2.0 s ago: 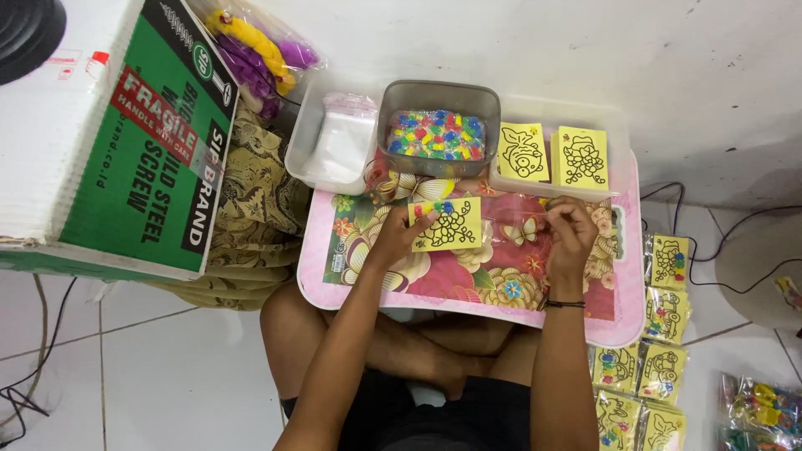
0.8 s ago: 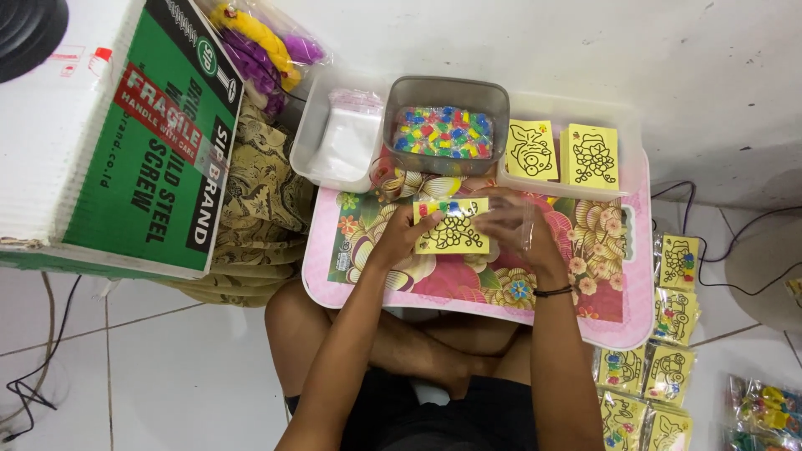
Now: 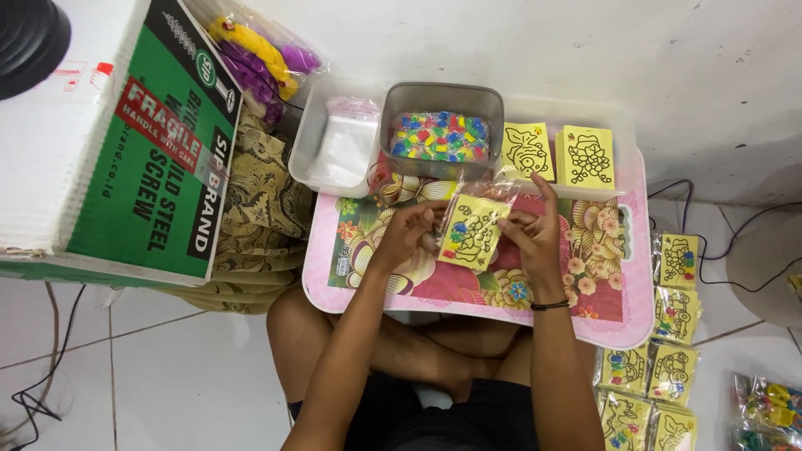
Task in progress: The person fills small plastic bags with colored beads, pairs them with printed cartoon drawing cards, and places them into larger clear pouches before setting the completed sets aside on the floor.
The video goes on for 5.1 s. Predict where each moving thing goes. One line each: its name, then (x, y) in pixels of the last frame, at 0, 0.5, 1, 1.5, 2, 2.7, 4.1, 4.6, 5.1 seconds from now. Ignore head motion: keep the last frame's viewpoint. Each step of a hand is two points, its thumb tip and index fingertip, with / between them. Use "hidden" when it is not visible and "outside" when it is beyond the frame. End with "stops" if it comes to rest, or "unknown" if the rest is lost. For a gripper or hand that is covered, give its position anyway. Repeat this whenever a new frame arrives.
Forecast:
clear pouch with yellow cartoon card and beads: (474, 232) (459, 244) (461, 244) (463, 245) (467, 239) (458, 241) (476, 220) (473, 233) (474, 241)
left hand: (436, 212)/(451, 205) (432, 217)/(435, 189) (438, 217)/(444, 203) (437, 212)/(444, 212) (440, 220)/(439, 197) (437, 219)/(440, 197) (449, 229)/(449, 218) (449, 239)/(454, 191) (447, 232)/(450, 222)
right hand: (501, 220)/(537, 174) (489, 228)/(493, 196) (489, 226)/(487, 214) (488, 222)/(485, 226) (497, 219)/(492, 221) (492, 224)/(486, 210) (505, 215)/(505, 212) (497, 216)/(501, 209) (496, 219)/(500, 199)

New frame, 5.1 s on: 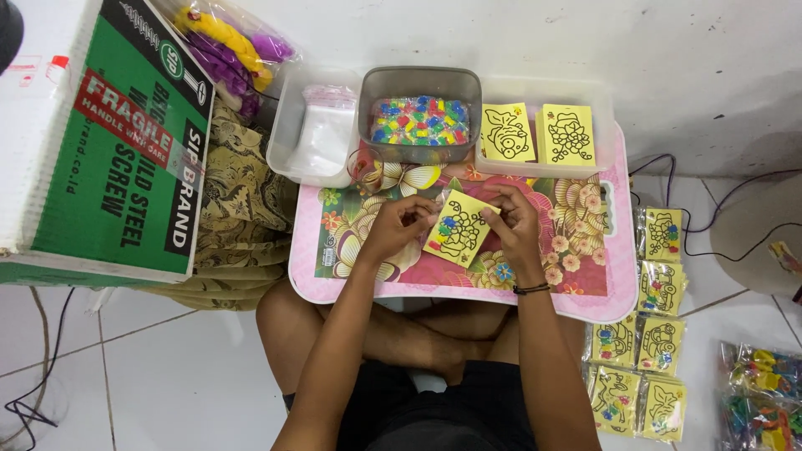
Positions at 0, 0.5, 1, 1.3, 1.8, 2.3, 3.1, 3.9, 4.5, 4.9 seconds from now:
clear pouch with yellow cartoon card and beads: (460, 228) (502, 215) (675, 282) (683, 337) (662, 374) (660, 402) stops
left hand: (434, 221)/(437, 211) (428, 203)/(437, 207) (430, 202)/(435, 210) (434, 204)/(439, 214) (430, 204)/(437, 213) (433, 205)/(439, 215) (434, 203)/(439, 214) (432, 204)/(437, 212) (423, 207)/(428, 212) (418, 206)/(424, 205)
right hand: (482, 205)/(485, 185) (524, 199)/(551, 173) (712, 275)/(748, 266) (714, 330)/(743, 327) (689, 362)/(707, 358) (686, 392)/(695, 387) (711, 384)/(719, 379) (580, 235)/(567, 218) (407, 143)/(400, 132) (317, 159)/(321, 151)

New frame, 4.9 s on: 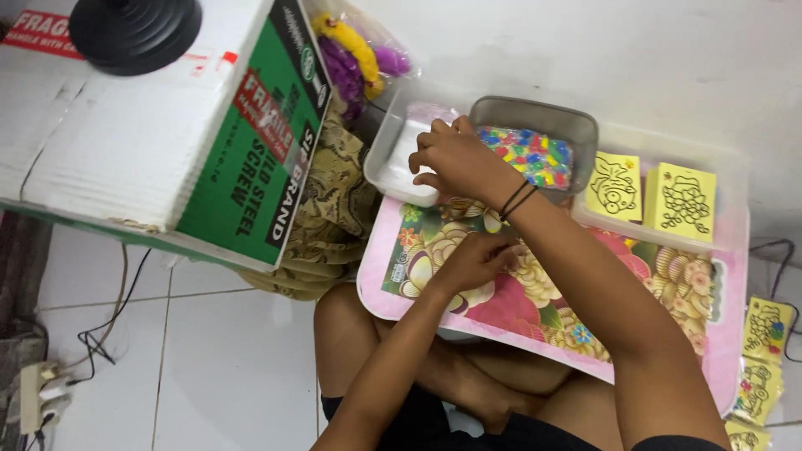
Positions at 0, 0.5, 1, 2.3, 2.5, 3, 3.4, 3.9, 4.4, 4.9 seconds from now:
clear plastic pouch: hidden (422, 141) (419, 141) (532, 257) (533, 260) (568, 165) (421, 126) (416, 168) (418, 184) (558, 240)
left hand: (514, 254)/(519, 254) (503, 254)/(509, 245) (502, 251)/(502, 258) (501, 240)/(502, 241) (507, 247)/(512, 243) (517, 256)/(518, 253) (511, 248)/(505, 257) (507, 249)/(514, 232) (511, 249)/(517, 259) (516, 250)/(511, 267)
right hand: (417, 182)/(423, 175) (414, 187)/(407, 178) (414, 179)/(411, 175) (578, 282)/(577, 274) (624, 281)/(577, 265) (587, 172)/(585, 169) (421, 146)/(412, 150) (412, 176)/(412, 172) (452, 156)/(423, 153) (615, 230)/(614, 220)

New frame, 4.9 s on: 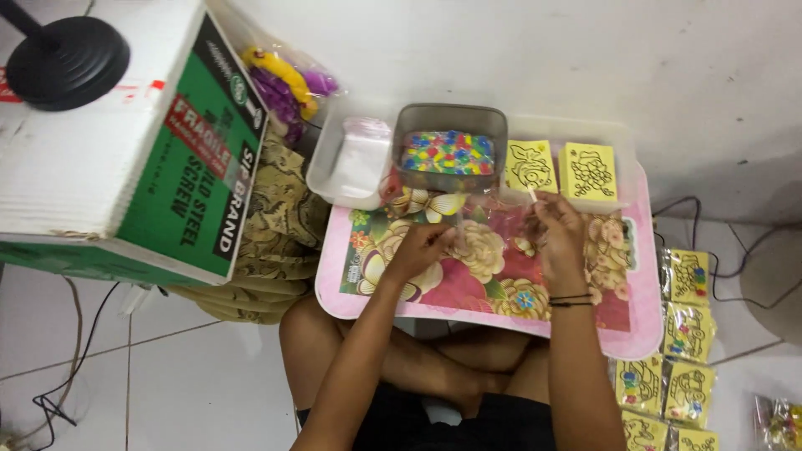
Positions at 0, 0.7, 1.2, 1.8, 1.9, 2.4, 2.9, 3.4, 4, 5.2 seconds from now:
clear plastic pouch: (491, 219) (472, 235) (476, 249) (481, 248) (480, 248) (479, 246) (487, 250) (491, 246) (484, 245) (472, 242)
left hand: (454, 232)/(454, 249) (457, 220)/(461, 212) (465, 241)/(462, 237) (463, 242)/(464, 252) (465, 240)/(465, 251) (465, 244)/(461, 247) (465, 251)/(468, 255) (464, 247)/(468, 253) (466, 240)/(458, 262) (463, 240)/(461, 243)
right hand: (539, 203)/(537, 194) (486, 252)/(493, 246) (528, 242)/(485, 238) (498, 238)/(493, 237) (501, 237)/(499, 229) (492, 245)/(496, 226) (509, 226)/(506, 240) (533, 220)/(526, 232) (500, 236)/(503, 237) (543, 175)/(539, 138)

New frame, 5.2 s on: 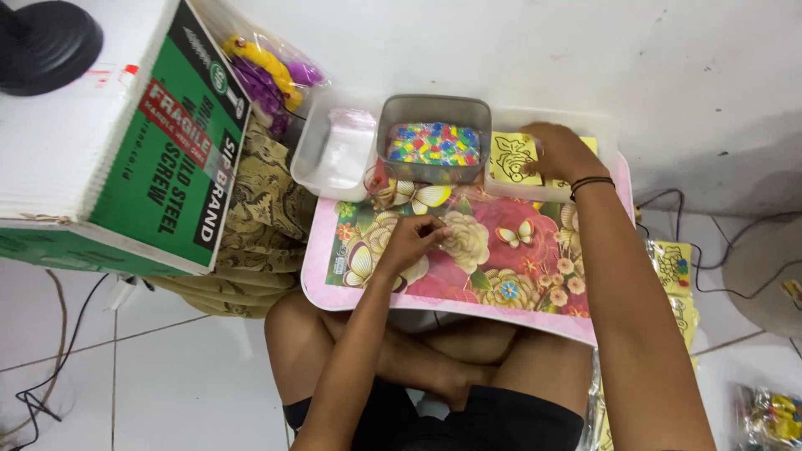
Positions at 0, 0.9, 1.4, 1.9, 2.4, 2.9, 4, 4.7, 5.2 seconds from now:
clear plastic pouch: (459, 236) (455, 236) (447, 238) (471, 263) (463, 267) (447, 266) (450, 254) stops
yellow fish drawing card: (515, 159) (544, 167) (499, 243) (503, 240) (500, 246) (504, 243) (523, 216) stops
left hand: (450, 234)/(448, 236) (448, 231)/(445, 235) (441, 218)/(447, 217) (504, 270)/(495, 247) (478, 234)/(479, 228) (460, 240)/(462, 240) (450, 240)/(452, 242) stops
right hand: (528, 169)/(523, 133) (562, 152)/(581, 122) (524, 221)/(507, 227) (532, 227)/(506, 228) (505, 233)/(502, 232) (507, 229)/(503, 224) (535, 220)/(545, 213) stops

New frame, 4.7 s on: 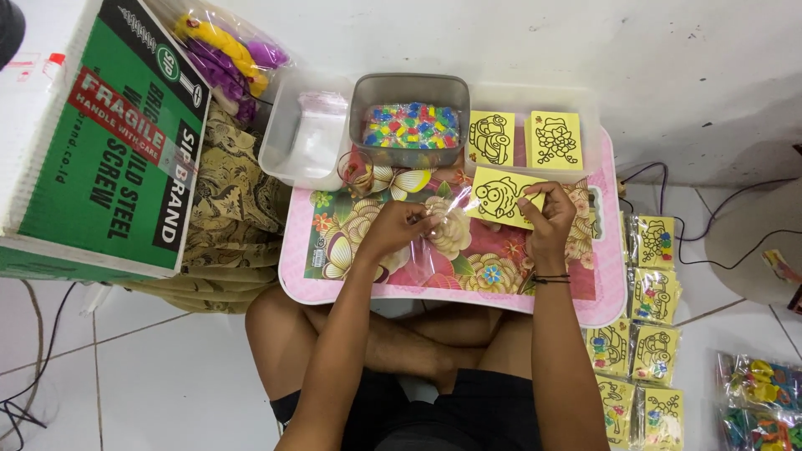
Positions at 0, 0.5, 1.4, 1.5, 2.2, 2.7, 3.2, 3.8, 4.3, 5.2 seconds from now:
clear plastic pouch: (434, 238) (431, 242) (435, 237) (435, 237) (432, 240) (432, 238) (428, 241) (430, 219) (442, 214) (443, 221)
yellow fish drawing card: (506, 198) (506, 200) (501, 202) (501, 202) (504, 197) (491, 212) (479, 215) (479, 208) (462, 210) (438, 221)
left hand: (434, 225)/(430, 232) (432, 231)/(432, 231) (432, 225)/(430, 231) (430, 223)/(427, 231) (429, 224)/(428, 223) (424, 219)/(426, 227) (435, 222)/(438, 230) (425, 214)/(432, 211) stops
right hand: (516, 200)/(525, 193) (520, 202)/(529, 196) (512, 204)/(521, 198) (511, 203)/(520, 197) (520, 197)/(547, 172) (507, 203)/(527, 176) (487, 217)/(501, 177) (507, 203)/(509, 193) (501, 205)/(503, 193) (491, 219)/(484, 213)

